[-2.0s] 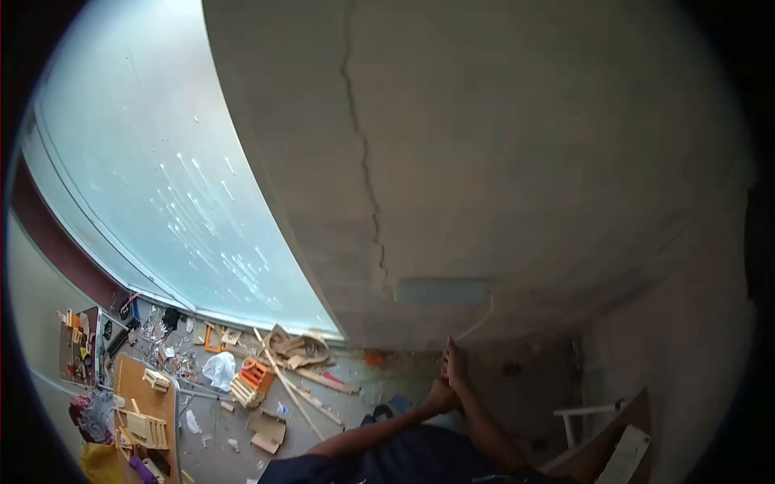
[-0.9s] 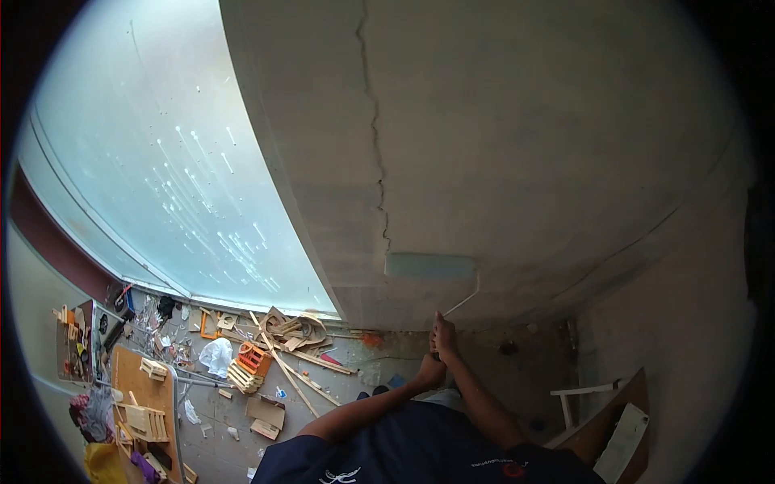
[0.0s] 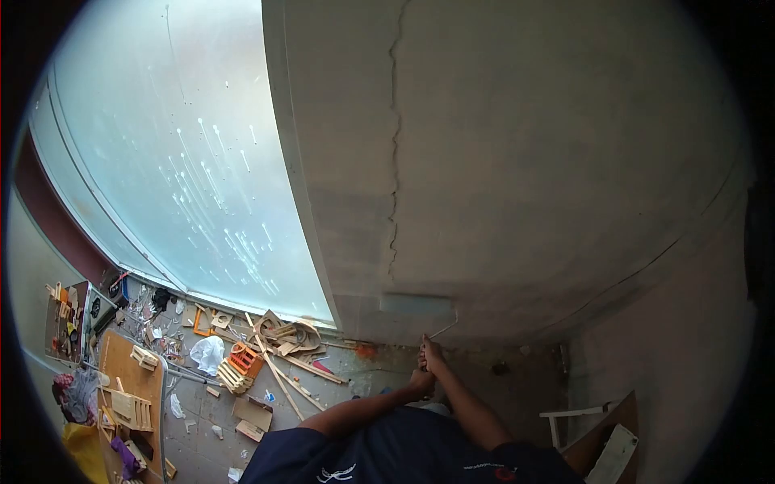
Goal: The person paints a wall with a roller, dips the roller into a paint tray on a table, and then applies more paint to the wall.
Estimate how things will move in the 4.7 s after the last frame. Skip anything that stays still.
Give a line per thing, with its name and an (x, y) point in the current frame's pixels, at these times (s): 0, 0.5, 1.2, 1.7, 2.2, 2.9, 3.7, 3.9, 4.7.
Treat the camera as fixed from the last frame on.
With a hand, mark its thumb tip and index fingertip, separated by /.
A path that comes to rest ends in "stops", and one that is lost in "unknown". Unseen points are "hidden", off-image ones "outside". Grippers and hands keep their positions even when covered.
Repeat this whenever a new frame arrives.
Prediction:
paint roller with light blue sleeve: (418, 305) (427, 273) (412, 299) (392, 314) (363, 288) (364, 282) (344, 206) (344, 205) (343, 288)
left hand: (438, 370)/(433, 379) (442, 360)/(438, 368) (429, 373)/(426, 379) (417, 387)/(413, 391) (376, 369)/(373, 378) (378, 362)/(376, 370) (362, 338)/(352, 346) (365, 332)/(353, 342) (352, 368)/(349, 373)
right hand: (425, 334)/(424, 350) (438, 318)/(432, 338) (420, 331)/(420, 347) (402, 341)/(404, 357) (370, 325)/(369, 342) (369, 325)/(365, 340) (360, 278)/(342, 296) (353, 273)/(339, 296) (340, 327)/(346, 343)

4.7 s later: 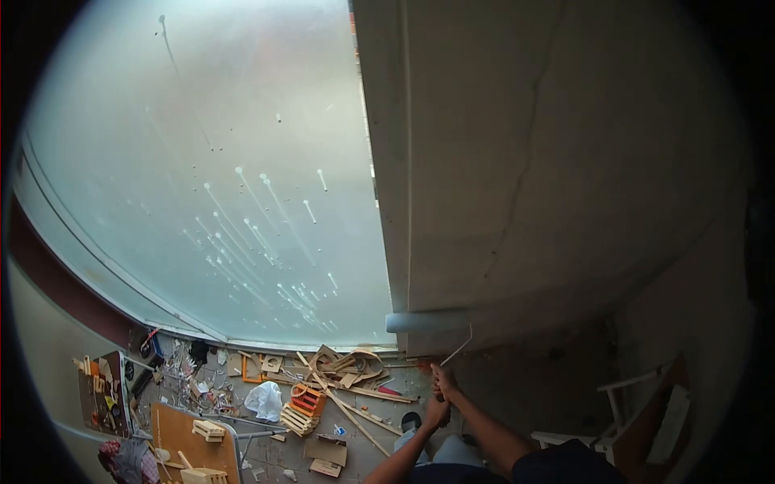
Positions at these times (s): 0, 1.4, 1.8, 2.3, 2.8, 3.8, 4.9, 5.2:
paint roller with light blue sleeve: (426, 322) (461, 214) (446, 284) (468, 175) (444, 300) (434, 304) (423, 328) (424, 331)
left hand: (452, 398)/(448, 403) (492, 355)/(482, 353) (480, 371)/(473, 369) (496, 330)/(486, 323) (474, 388)/(468, 386) (470, 391)/(461, 377) (449, 393)/(445, 400) (454, 406)/(446, 406)
right hand: (434, 362)/(443, 376) (472, 328)/(480, 325) (456, 352)/(458, 355) (482, 290)/(486, 293) (458, 362)/(461, 363) (441, 368)/(444, 371) (427, 381)/(432, 382) (430, 386)/(429, 387)

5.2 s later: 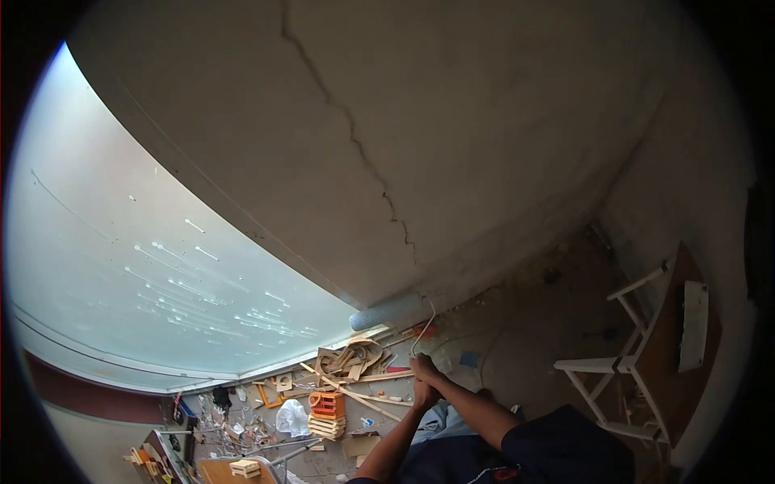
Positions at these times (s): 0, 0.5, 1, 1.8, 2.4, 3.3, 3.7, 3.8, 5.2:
paint roller with light blue sleeve: (385, 311) (444, 297) (500, 261) (483, 257) (477, 251) (470, 261) (463, 271) (462, 263) (441, 276)
left hand: (440, 377)/(434, 378) (484, 376)/(481, 380) (546, 333)/(541, 335) (530, 308)/(527, 315) (526, 312)/(519, 315) (523, 307)/(521, 312) (515, 305)/(511, 308) (517, 303)/(511, 303) (498, 326)/(487, 322)
right hand: (412, 362)/(413, 363) (455, 351)/(460, 360) (507, 316)/(517, 322) (497, 292)/(501, 302) (488, 302)/(494, 310) (489, 298)/(501, 301) (478, 300)/(491, 302) (487, 297)/(500, 301) (463, 316)/(474, 319)

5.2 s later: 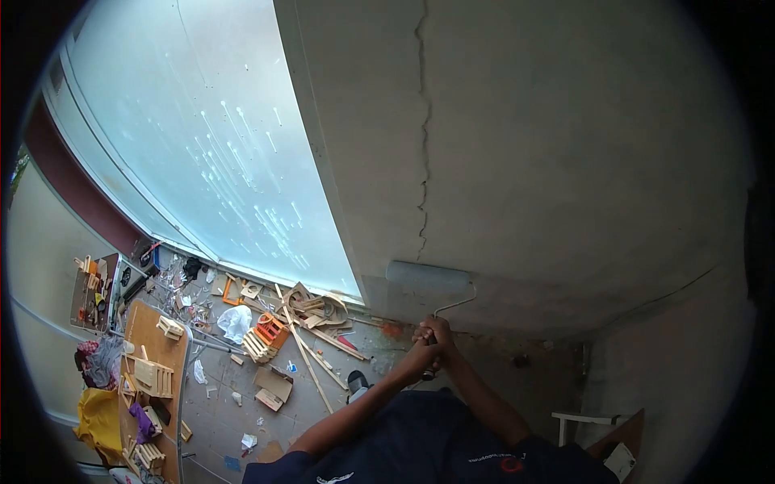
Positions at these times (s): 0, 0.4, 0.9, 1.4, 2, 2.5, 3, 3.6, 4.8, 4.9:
paint roller with light blue sleeve: (429, 277) (422, 285) (416, 289) (420, 291) (413, 292) (471, 316) (568, 318) (616, 275) (639, 253) (632, 260)
left hand: (444, 345)/(438, 337) (443, 345)/(438, 340) (432, 339)/(429, 333) (418, 345)/(416, 340) (401, 335)/(399, 332) (452, 382)/(449, 378) (563, 407)/(569, 397) (609, 362)/(610, 354) (632, 348)/(632, 344) (627, 349)/(626, 345)
right hand: (424, 320)/(431, 329) (423, 321)/(428, 330) (418, 320)/(423, 327) (410, 320)/(412, 327) (391, 318)/(392, 320) (452, 346)/(448, 351) (568, 357)/(561, 370) (621, 322)/(614, 334) (655, 303)/(646, 324) (651, 306)/(642, 326)

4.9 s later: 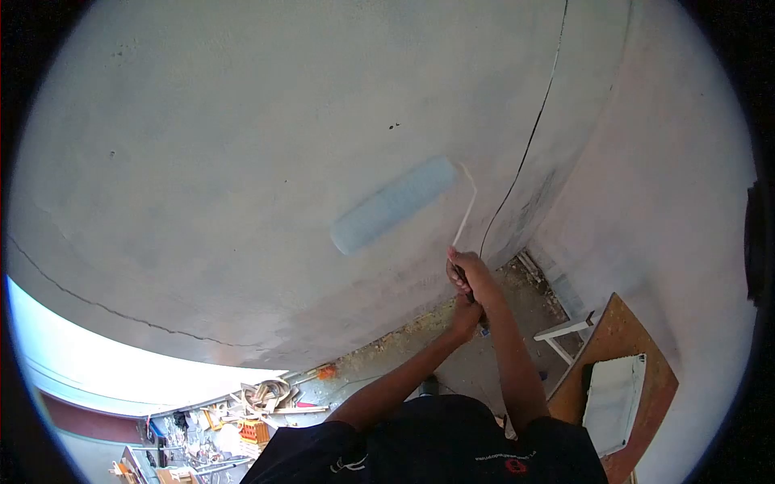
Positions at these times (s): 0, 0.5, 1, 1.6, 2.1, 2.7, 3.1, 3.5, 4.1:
paint roller with light blue sleeve: (394, 206) (398, 213) (407, 212) (416, 220) (423, 247) (409, 258) (396, 227) (396, 239) (379, 210)
left hand: (486, 297)/(485, 291) (482, 303)/(481, 294) (485, 302)/(483, 295) (490, 312)/(487, 300) (488, 323)/(484, 314) (474, 333)/(472, 327) (465, 313)/(464, 310) (468, 322)/(463, 311) (455, 300)/(446, 288)
right hand: (453, 246)/(463, 276) (452, 257)/(460, 281) (455, 257)/(463, 282) (461, 267)/(467, 289) (459, 278)/(465, 297) (448, 291)/(451, 312) (441, 272)/(448, 296) (441, 280)/(447, 304) (428, 259)/(437, 289)

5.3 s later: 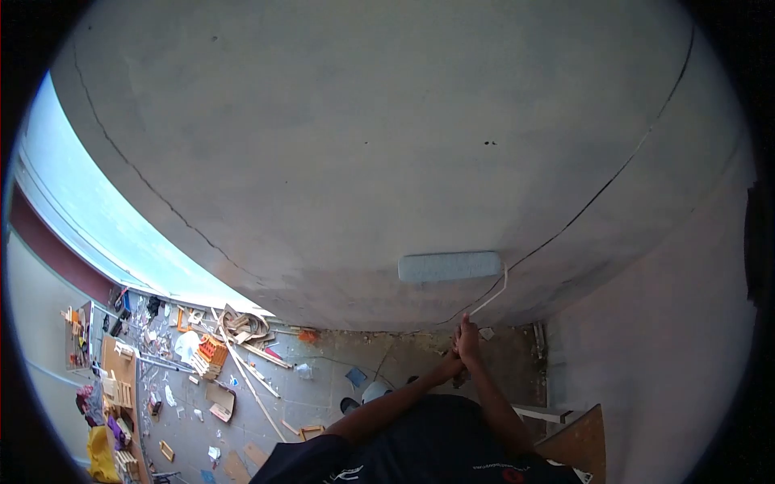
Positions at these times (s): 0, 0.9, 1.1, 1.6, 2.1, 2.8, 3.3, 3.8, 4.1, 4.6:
paint roller with light blue sleeve: (449, 266) (473, 232) (542, 158) (492, 233) (507, 241) (514, 257) (571, 203) (539, 246) (525, 255) (543, 224)
left hand: (470, 362)/(472, 357) (470, 337)/(468, 331) (513, 291)/(509, 288) (480, 327)/(483, 313) (493, 327)/(497, 309) (504, 343)/(503, 344) (567, 303)/(567, 290) (550, 320)/(546, 313) (540, 328)/(535, 324) (554, 300)/(547, 296)
right hand: (467, 315)/(460, 337) (487, 292)/(474, 317) (544, 240)/(523, 275) (498, 289)/(481, 313) (510, 294)/(495, 317) (524, 303)/(513, 324) (588, 257)/(576, 283) (541, 281)/(542, 301) (518, 302)/(520, 306) (543, 267)/(548, 285)

